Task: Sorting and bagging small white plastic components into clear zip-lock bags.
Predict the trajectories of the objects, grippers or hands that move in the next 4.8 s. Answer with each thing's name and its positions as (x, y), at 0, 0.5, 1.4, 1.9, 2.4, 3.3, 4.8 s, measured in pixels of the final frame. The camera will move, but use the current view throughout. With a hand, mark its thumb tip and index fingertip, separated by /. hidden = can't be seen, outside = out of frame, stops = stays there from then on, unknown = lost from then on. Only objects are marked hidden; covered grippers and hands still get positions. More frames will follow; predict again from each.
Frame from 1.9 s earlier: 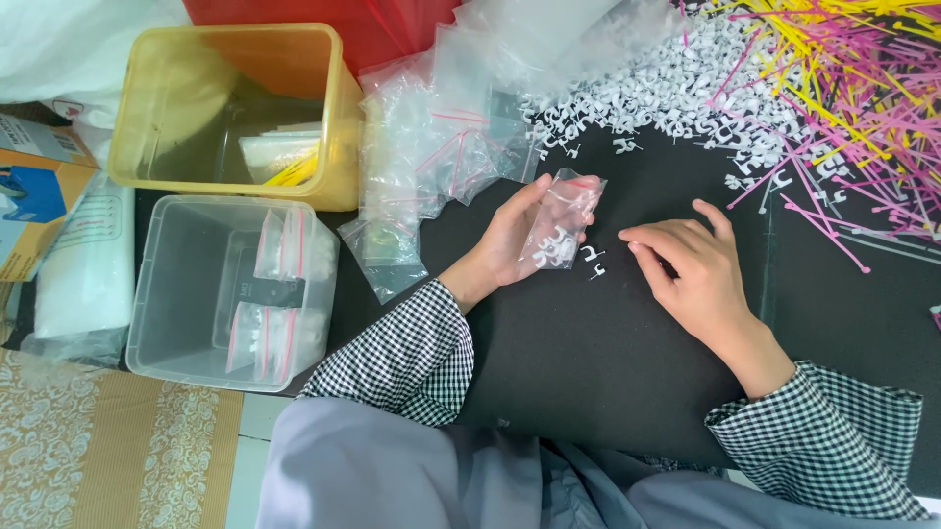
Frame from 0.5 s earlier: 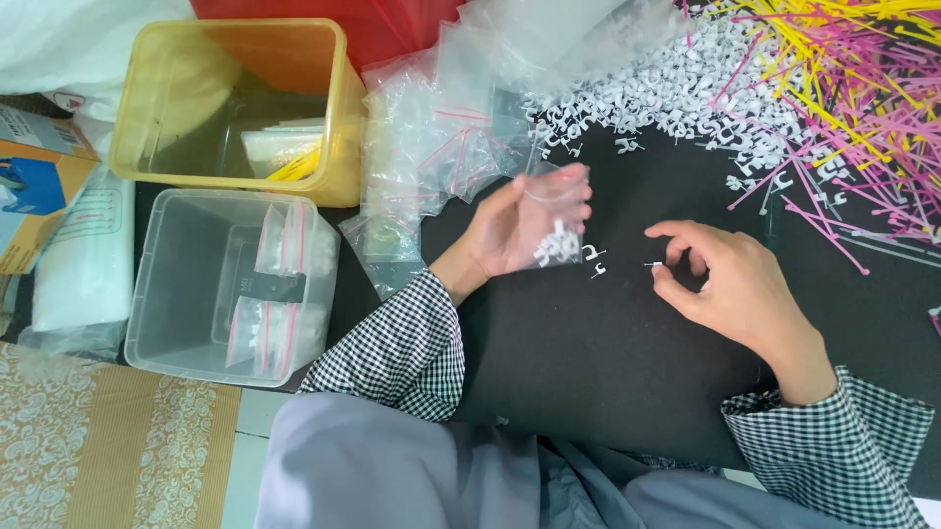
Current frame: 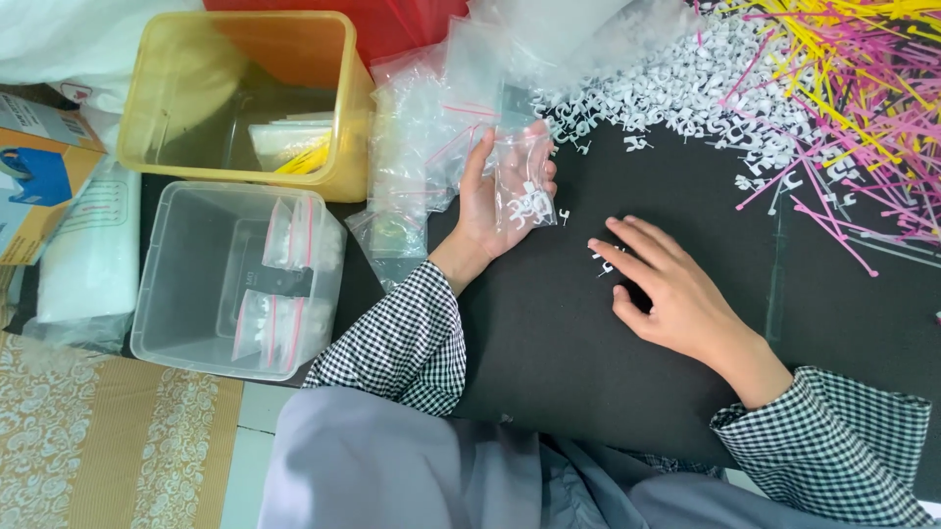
clear zip-lock bag of white clips: (525, 182) (561, 200) (598, 277) (559, 197) (597, 247) (613, 239) (643, 224)
small white cable clip: (598, 254) (622, 256) hidden hidden hidden hidden hidden
left hand: (490, 129)/(543, 135) (549, 147)/(586, 169) (617, 241)/(648, 250) (525, 156)/(575, 148) (592, 203)/(632, 214) (595, 203)/(640, 205) (635, 267)/(626, 267)
right hand: (614, 281)/(591, 247) (630, 268)/(622, 261) (648, 264)/(646, 250) (608, 282)/(573, 255) (646, 261)/(642, 264) (650, 259)/(678, 207) (643, 255)/(640, 255)

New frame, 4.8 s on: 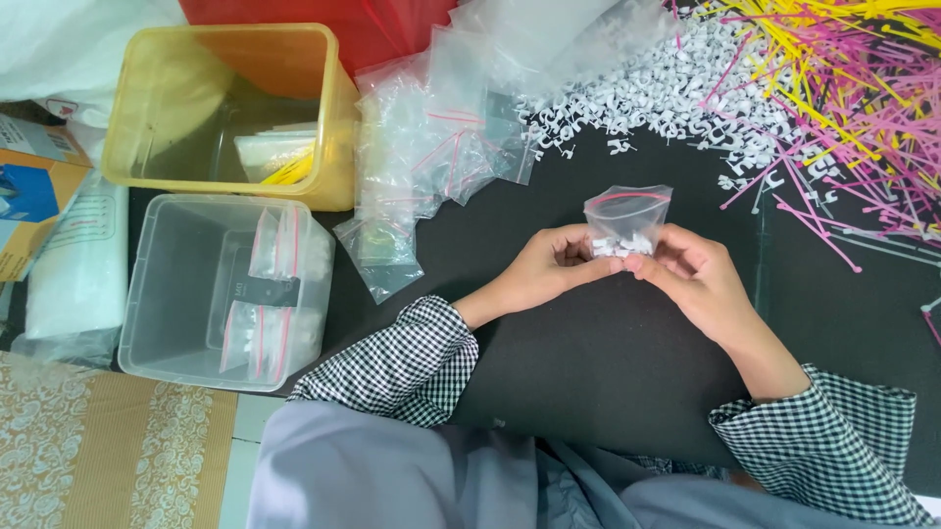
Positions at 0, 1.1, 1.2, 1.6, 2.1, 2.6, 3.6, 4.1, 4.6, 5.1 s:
clear zip-lock bag of white clips: (625, 223) (631, 233) (627, 229) (641, 221) (642, 211) (649, 218) (619, 243) (612, 268) (608, 276) (608, 278)
left hand: (617, 265)/(609, 266) (610, 254)/(604, 263) (605, 249)/(601, 261) (616, 264)/(620, 238) (612, 261)/(611, 227) (617, 262)/(616, 239) (612, 256)/(617, 244) (608, 247)/(613, 237) (596, 245)/(599, 257) (600, 251)/(605, 259)
right hand: (626, 254)/(623, 254) (625, 265)/(622, 257) (628, 265)/(618, 248) (634, 252)/(628, 239) (618, 265)/(620, 262) (621, 264)/(631, 266) (616, 270)/(613, 264) (645, 247)/(634, 245) (645, 248)/(637, 263) (640, 248)/(642, 270)

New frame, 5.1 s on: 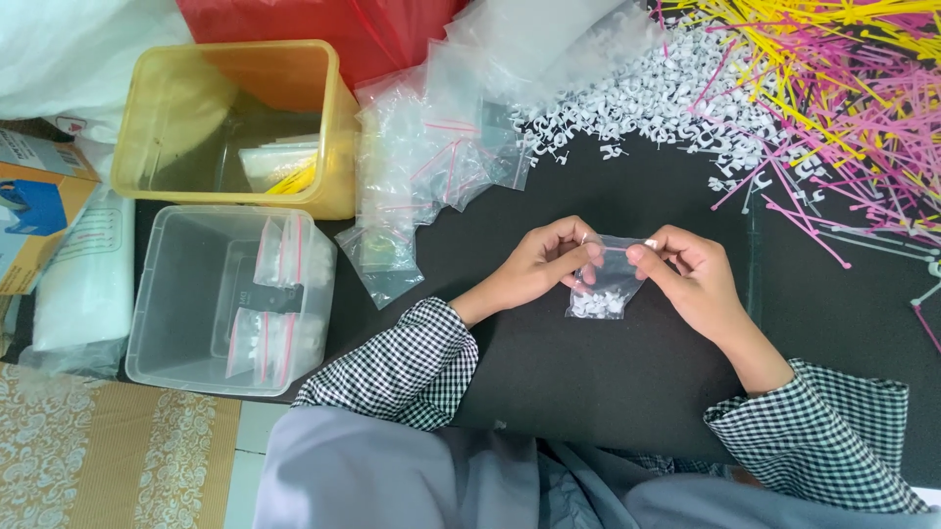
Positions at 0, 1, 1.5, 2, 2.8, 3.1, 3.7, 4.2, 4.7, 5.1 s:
clear zip-lock bag of white clips: (604, 278) (603, 298) (602, 287) (487, 319) (169, 290) (235, 265) (269, 259) (265, 248) stops
left hand: (595, 252)/(601, 259) (607, 263)/(612, 264) (594, 269)/(594, 262) (440, 347)/(442, 337) (114, 341)/(121, 339) (203, 307)/(199, 306) (198, 303)/(226, 296) (284, 337)/(242, 311) (540, 302)/(530, 266) (659, 238)/(645, 171)
right hand: (635, 249)/(638, 270) (619, 264)/(615, 264) (630, 252)/(619, 252) (515, 293)/(505, 283) (150, 268)/(140, 273) (211, 236)/(205, 243) (254, 226)/(242, 226) (279, 287)/(285, 280) (568, 250)/(567, 240) (670, 203)/(672, 162)

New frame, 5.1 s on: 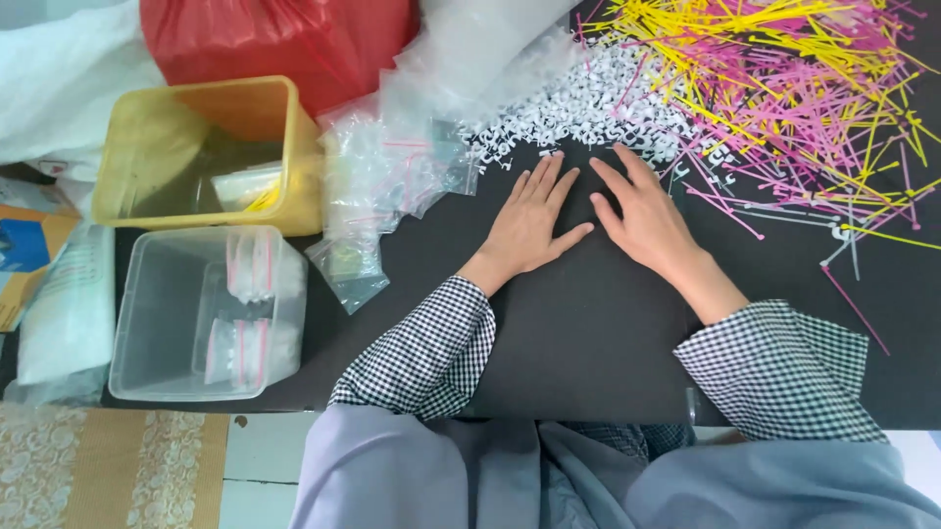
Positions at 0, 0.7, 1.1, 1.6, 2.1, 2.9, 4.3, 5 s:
small white cable clip: hidden (583, 147) (584, 148) (579, 234) stops
small white cable clip: hidden hidden (563, 170) (566, 172) (583, 258) stops
small white cable clip: hidden hidden hidden (585, 148) (585, 148) (596, 243) stops
left hand: (592, 227)/(574, 170) (583, 204)/(554, 150) (581, 202)/(561, 170) (554, 198)/(567, 173) (550, 193)/(579, 190) (545, 177)/(541, 146) (538, 179)/(534, 139) (556, 185)/(558, 143)
right hand: (596, 195)/(593, 160) (594, 169)/(578, 149) (609, 168)/(586, 152) (628, 168)/(598, 149) (611, 172)/(591, 150) (625, 170)/(598, 159) (592, 168)/(594, 130) (590, 174)/(581, 144)

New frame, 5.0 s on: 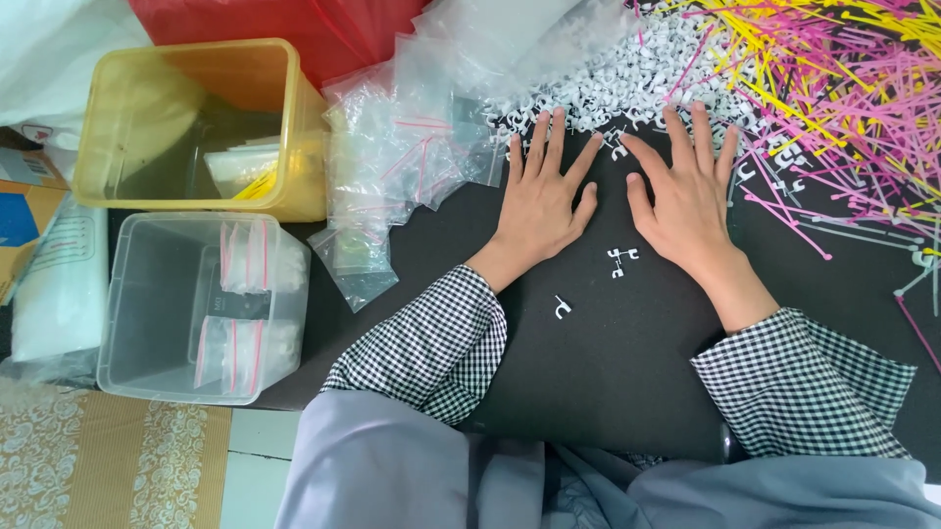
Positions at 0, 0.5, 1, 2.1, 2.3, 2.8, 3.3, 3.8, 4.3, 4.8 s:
left hand: (591, 182)/(598, 133) (584, 180)/(588, 143) (602, 213)/(619, 226) (596, 184)/(612, 150) (600, 197)/(626, 185) (585, 170)/(596, 117) (584, 170)/(596, 138) (586, 170)/(598, 167) (589, 180)/(596, 183) (589, 190)/(591, 191)
right hand: (633, 172)/(626, 136) (679, 168)/(639, 172) (624, 167)/(624, 122) (678, 164)/(650, 150) (673, 164)/(653, 145) (635, 167)/(634, 125) (637, 166)/(643, 123) (642, 169)/(629, 140) (662, 172)/(626, 175) (683, 163)/(648, 162)

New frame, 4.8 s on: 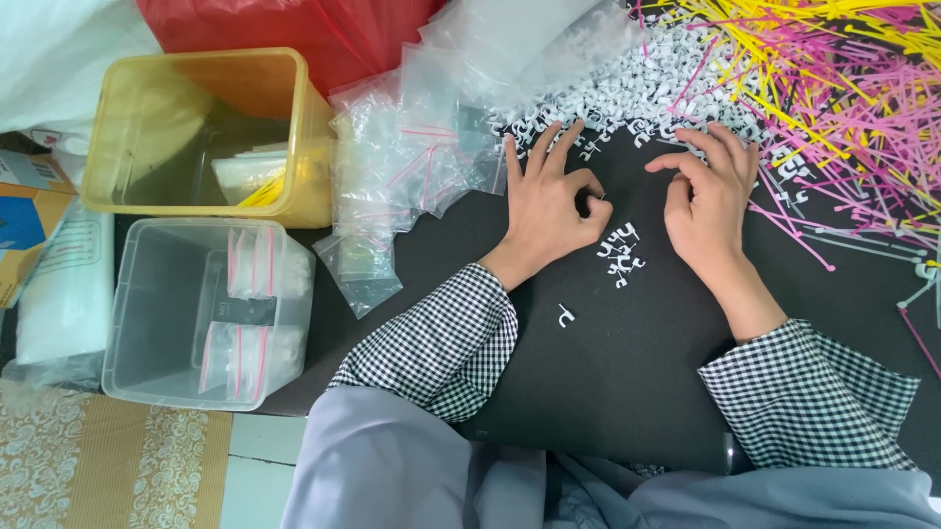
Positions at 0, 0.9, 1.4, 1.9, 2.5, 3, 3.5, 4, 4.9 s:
small bunch of white cable clips: (620, 254) (620, 254) (620, 254) (620, 254) (620, 254) (620, 254) (620, 254) (620, 254) (583, 291)
left hand: (593, 200)/(595, 201) (594, 188)/(589, 152) (591, 188)/(584, 154) (610, 224)/(622, 233) (596, 186)/(591, 139) (608, 206)/(615, 208) (593, 181)/(584, 132) (610, 194)/(620, 152) (603, 317)/(574, 217)
right hand: (687, 174)/(652, 172) (652, 176)/(637, 157) (670, 184)/(638, 192) (652, 175)/(650, 132) (656, 182)/(634, 182) (636, 177)/(632, 143) (621, 173)/(610, 146) (674, 179)/(646, 178) (597, 289)/(571, 259)

